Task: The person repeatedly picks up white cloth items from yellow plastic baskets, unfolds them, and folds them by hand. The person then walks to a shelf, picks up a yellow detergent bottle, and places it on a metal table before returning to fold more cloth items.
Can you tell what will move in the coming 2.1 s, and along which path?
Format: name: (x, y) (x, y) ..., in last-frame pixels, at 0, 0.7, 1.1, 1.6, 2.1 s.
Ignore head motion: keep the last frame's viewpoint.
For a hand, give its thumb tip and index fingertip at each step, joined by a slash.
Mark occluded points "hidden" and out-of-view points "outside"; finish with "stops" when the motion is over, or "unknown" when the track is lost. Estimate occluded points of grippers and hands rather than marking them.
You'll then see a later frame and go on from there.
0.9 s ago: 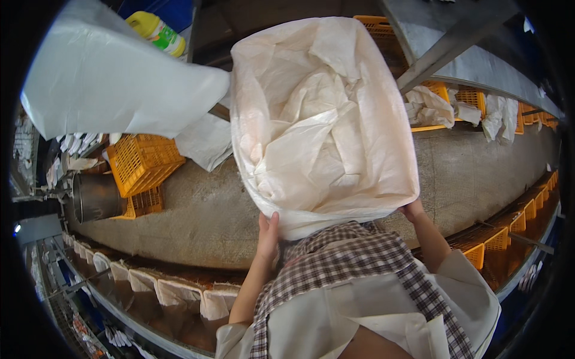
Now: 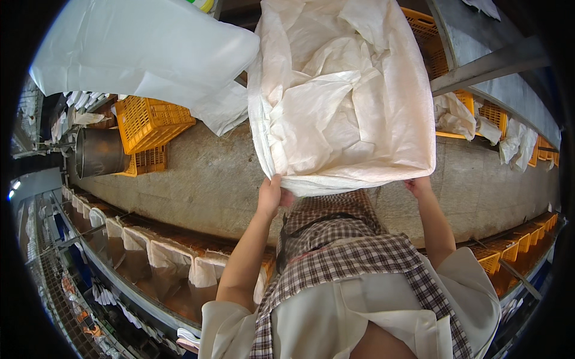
left hand: (278, 175)/(281, 180) (284, 173)/(283, 173) (260, 163)/(265, 162) (321, 128)/(316, 106) (322, 165)/(316, 158)
right hand: (414, 163)/(408, 165) (406, 169)/(402, 170) (416, 178)/(416, 177) (352, 105)/(359, 88) (359, 134)/(362, 130)

